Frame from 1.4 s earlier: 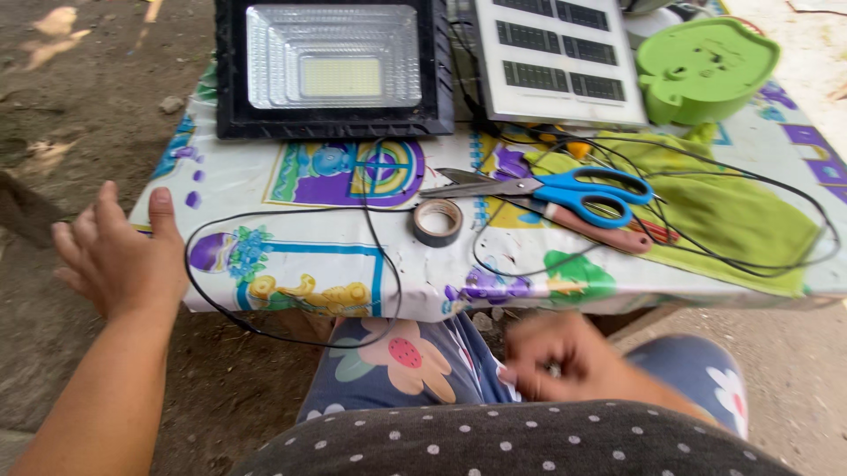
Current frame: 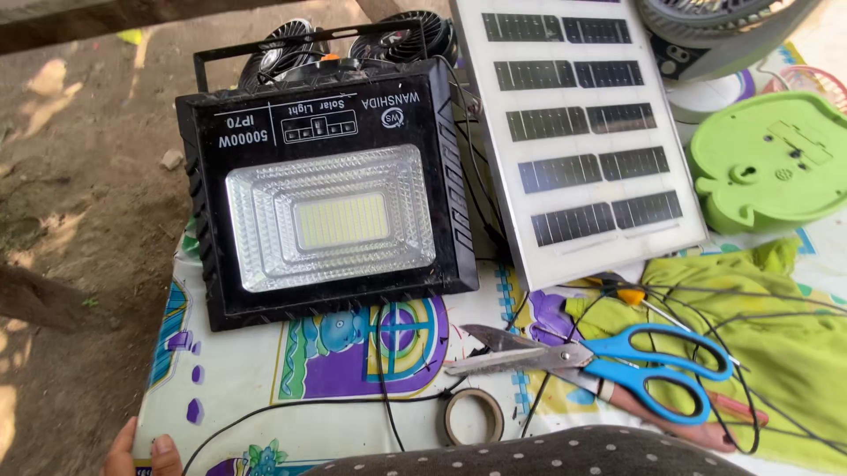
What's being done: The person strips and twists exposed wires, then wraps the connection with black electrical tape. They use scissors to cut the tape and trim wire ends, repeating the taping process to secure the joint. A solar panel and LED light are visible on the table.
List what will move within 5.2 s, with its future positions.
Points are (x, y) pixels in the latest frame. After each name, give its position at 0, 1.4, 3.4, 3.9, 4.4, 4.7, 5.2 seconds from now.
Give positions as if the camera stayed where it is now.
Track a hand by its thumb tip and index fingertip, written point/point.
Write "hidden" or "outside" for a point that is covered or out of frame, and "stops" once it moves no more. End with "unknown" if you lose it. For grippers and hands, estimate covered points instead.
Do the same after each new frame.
solar panel with metal frame: (576, 119) (644, 30) (701, 6) (640, 27) (589, 44) (603, 44) (579, 91)
long black cable: (549, 364) (549, 364) (523, 150) (553, 18) (423, 144) (424, 164) (443, 176)
left hand: (166, 424)/(129, 418) (254, 304)/(196, 296) (533, 125)/(541, 92) (551, 14)/(561, 34) (445, 117)/(459, 128) (440, 140)/(452, 146) (461, 148)/(475, 153)
right hand: (545, 429)/(540, 427) (664, 130)/(660, 74) outside unknown

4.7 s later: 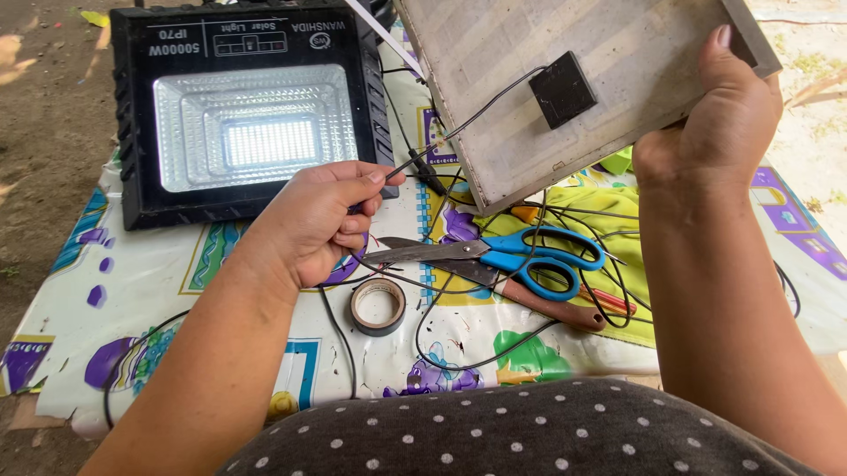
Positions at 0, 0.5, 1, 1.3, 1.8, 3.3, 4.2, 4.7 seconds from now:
solar panel with metal frame: (566, 66) (542, 118) (508, 146) (499, 158) (490, 161) stops
long black cable: (377, 188) (403, 196) (412, 193) (401, 201) (394, 205) (395, 177) (437, 145) (435, 144)
left hand: (379, 179)/(396, 183) (409, 183)/(426, 188) (415, 178)/(431, 186) (402, 188)/(418, 201) (398, 192)/(414, 205) (402, 161)/(417, 182) (448, 131)/(448, 133) (436, 119)/(442, 128)
right hand: (723, 35)/(730, 7) (658, 114)/(657, 100) (599, 210)/(607, 198) (598, 238)/(596, 238) (521, 160)/(517, 145) (483, 110)/(481, 96) (477, 114)/(473, 93) (476, 123)/(473, 107)

